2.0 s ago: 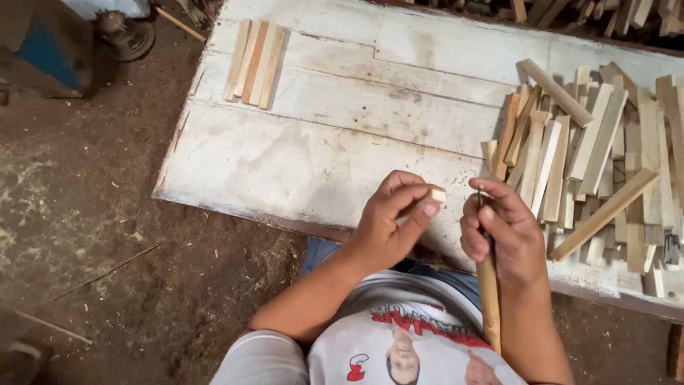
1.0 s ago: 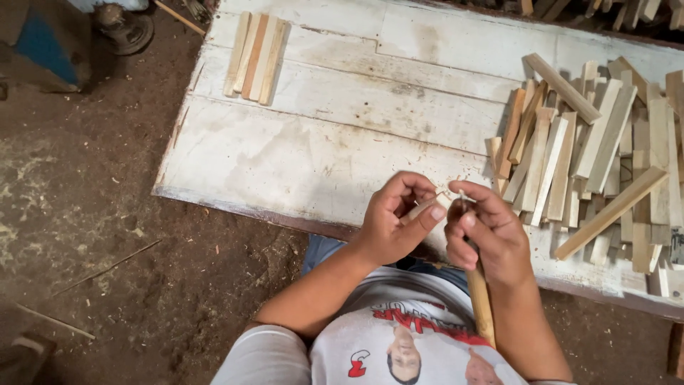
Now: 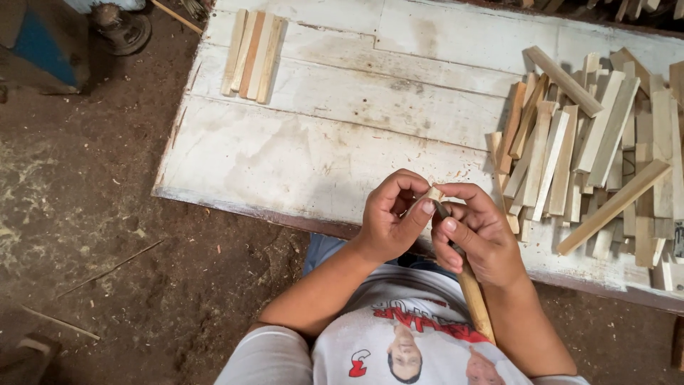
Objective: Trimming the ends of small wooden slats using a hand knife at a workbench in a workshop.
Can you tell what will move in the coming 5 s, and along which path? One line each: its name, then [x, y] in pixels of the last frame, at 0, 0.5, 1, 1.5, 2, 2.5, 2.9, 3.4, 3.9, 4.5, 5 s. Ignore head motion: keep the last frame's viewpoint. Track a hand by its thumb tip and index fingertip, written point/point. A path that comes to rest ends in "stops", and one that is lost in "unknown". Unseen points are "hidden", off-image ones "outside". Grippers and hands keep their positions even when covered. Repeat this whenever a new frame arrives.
long wooden-handled knife: [467, 278] [465, 274] [479, 264] [464, 267] [467, 266] [464, 264] [487, 253] [462, 264] [464, 253] [353, 102] [341, 94]
pale wooden slat: [418, 206] [414, 204] [414, 210] [412, 195] [412, 196] [408, 195] [400, 198] [402, 199] [396, 227] [293, 62] [275, 52]
left hand: [429, 199]/[427, 192] [430, 199]/[423, 190] [429, 205]/[431, 196] [426, 182]/[432, 186] [428, 183]/[428, 194] [423, 180]/[427, 193] [405, 184]/[428, 178] [408, 182]/[419, 187] [412, 185]/[415, 192] [295, 109]/[293, 113] [276, 101]/[269, 100]
right hand: [447, 224]/[440, 189] [447, 219]/[440, 188] [465, 193]/[459, 166] [442, 207]/[435, 172] [447, 205]/[438, 179] [444, 205]/[436, 179] [478, 182]/[474, 152] [436, 198]/[428, 172] [425, 197]/[429, 163] [306, 31]/[314, 15] [294, 27]/[305, 1]

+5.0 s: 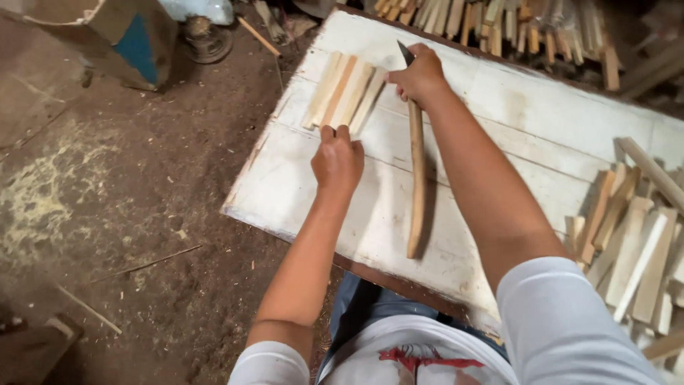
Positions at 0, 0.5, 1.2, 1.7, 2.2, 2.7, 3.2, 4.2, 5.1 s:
long wooden-handled knife: [417, 148] [643, 380] outside outside outside outside outside outside [558, 384]
beige wooden slat: [655, 174] [655, 174] [631, 260] [520, 293] [525, 296] [503, 288] [493, 287] [492, 285] [499, 289]
left hand: [351, 144]/[345, 141] [607, 215]/[648, 203] [665, 271]/[682, 257] [545, 303]/[562, 279] [549, 306]/[569, 286] [526, 290]/[544, 281] [523, 299]/[511, 293] [528, 289]/[527, 280] [524, 296]/[519, 284]
right hand: [386, 79]/[401, 57] [640, 295]/[631, 244] outside [555, 314]/[556, 277] [568, 317]/[567, 287] [578, 323]/[569, 283] [540, 326]/[534, 290] [554, 316]/[550, 282] [545, 313]/[538, 280]

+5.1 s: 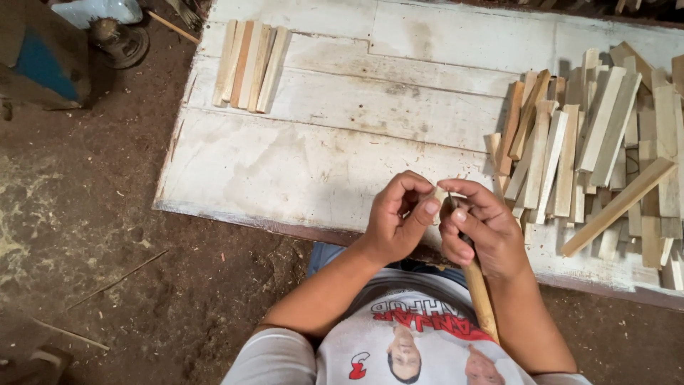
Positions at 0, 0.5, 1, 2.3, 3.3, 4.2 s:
beige wooden slat: [422, 205] [417, 210] [415, 203] [417, 208] [394, 191] [417, 201]
left hand: [431, 202]/[429, 193] [427, 202]/[431, 197] [426, 193]/[427, 195] [425, 202]/[428, 198] [332, 159]/[360, 174] [426, 197]/[433, 175]
right hand: [456, 214]/[446, 186] [460, 201]/[450, 177] [445, 219]/[436, 185] [469, 209]/[460, 180] [451, 208]/[446, 185] [444, 213]/[441, 176]

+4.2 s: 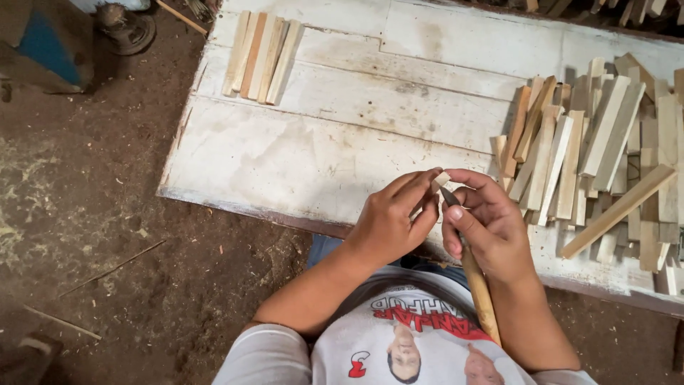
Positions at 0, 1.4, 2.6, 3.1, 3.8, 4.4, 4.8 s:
left hand: [435, 194]/[443, 172] [434, 190]/[438, 197] [438, 197]/[430, 200] [431, 185]/[437, 178] [431, 196]/[429, 195] [430, 203]/[425, 196] [417, 183]/[435, 186]
right hand: [452, 210]/[450, 174] [473, 216]/[460, 177] [456, 214]/[447, 184] [453, 214]/[446, 174] [450, 217]/[443, 187] [446, 225]/[437, 185] [468, 210]/[459, 173]

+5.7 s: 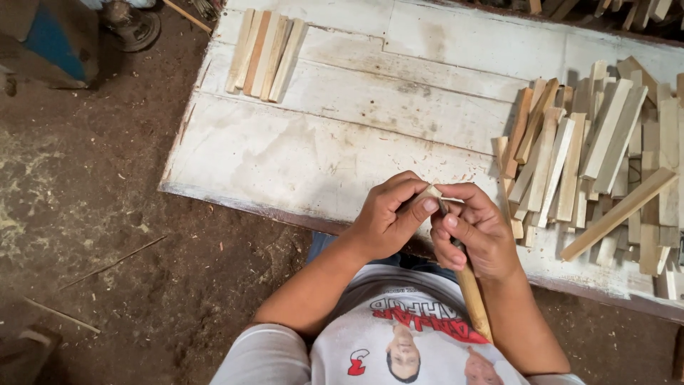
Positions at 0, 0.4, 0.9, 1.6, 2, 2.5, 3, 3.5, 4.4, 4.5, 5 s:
long wooden-handled knife: [466, 276] [469, 270] [466, 274] [470, 258] [404, 128] [338, 92] [509, 214] [570, 298] [478, 288] [480, 291] [500, 284]
beige wooden slat: [415, 201] [415, 200] [414, 208] [412, 201] [336, 84] [294, 53] [293, 62] stops
orange-brown wooden slat: [517, 133] [517, 133] [517, 133] [517, 133] [517, 133] [517, 133] [517, 133] [530, 126] [432, 211] [432, 213] [434, 228]
left hand: [433, 196]/[434, 203] [432, 192]/[434, 203] [423, 192]/[423, 211] [417, 205]/[422, 172] [330, 128]/[323, 115] [292, 95]/[288, 97] [456, 135]/[446, 121] [547, 103]/[535, 109] [441, 206]/[446, 182] [442, 209]/[447, 184] [453, 223]/[454, 200]
right hand: [448, 221]/[441, 192] [449, 213]/[443, 187] [447, 214]/[437, 186] [430, 192]/[436, 156] [353, 50]/[363, 33] [299, 27]/[317, 1] [467, 123]/[463, 89] [592, 232]/[577, 212] [454, 225]/[451, 190] [457, 225]/[452, 193] [495, 212]/[487, 182]

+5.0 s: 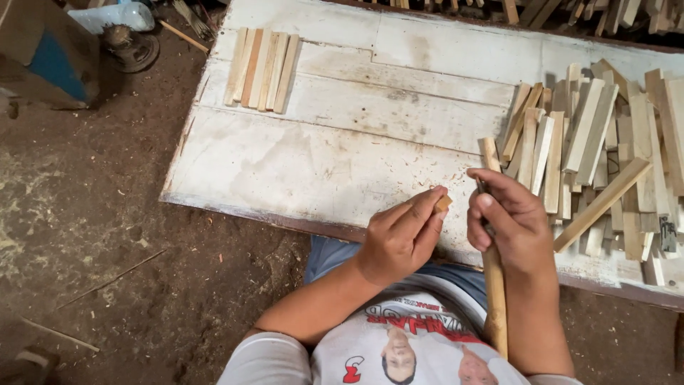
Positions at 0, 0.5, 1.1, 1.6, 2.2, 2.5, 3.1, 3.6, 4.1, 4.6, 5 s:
long wooden-handled knife: [493, 269] [492, 271] [469, 279] [475, 283] [475, 279] [469, 280] [464, 277] [466, 281] [477, 278] [460, 282] [468, 275]
orange-brown wooden slat: [426, 216] [431, 222] [417, 205] [416, 206] [417, 203] [421, 207] [411, 207] [414, 209] [410, 202] [409, 209] [407, 218]
left hand: [444, 211]/[444, 188] [447, 215]/[455, 191] [431, 201]/[425, 197] [430, 204]/[423, 199] [423, 196]/[426, 189] [424, 200]/[431, 191] [423, 204]/[419, 197] [428, 209]/[420, 197] [405, 190]/[426, 193] [423, 201]/[421, 209] [428, 212]/[423, 217]
right hand: [484, 201]/[474, 173] [481, 200]/[473, 175] [446, 222]/[438, 190] [454, 225]/[443, 191] [458, 225]/[446, 190] [444, 220]/[439, 185] [440, 223]/[432, 193] [444, 228]/[435, 195] [461, 226]/[450, 192] [439, 228]/[428, 197] [449, 217]/[438, 194]

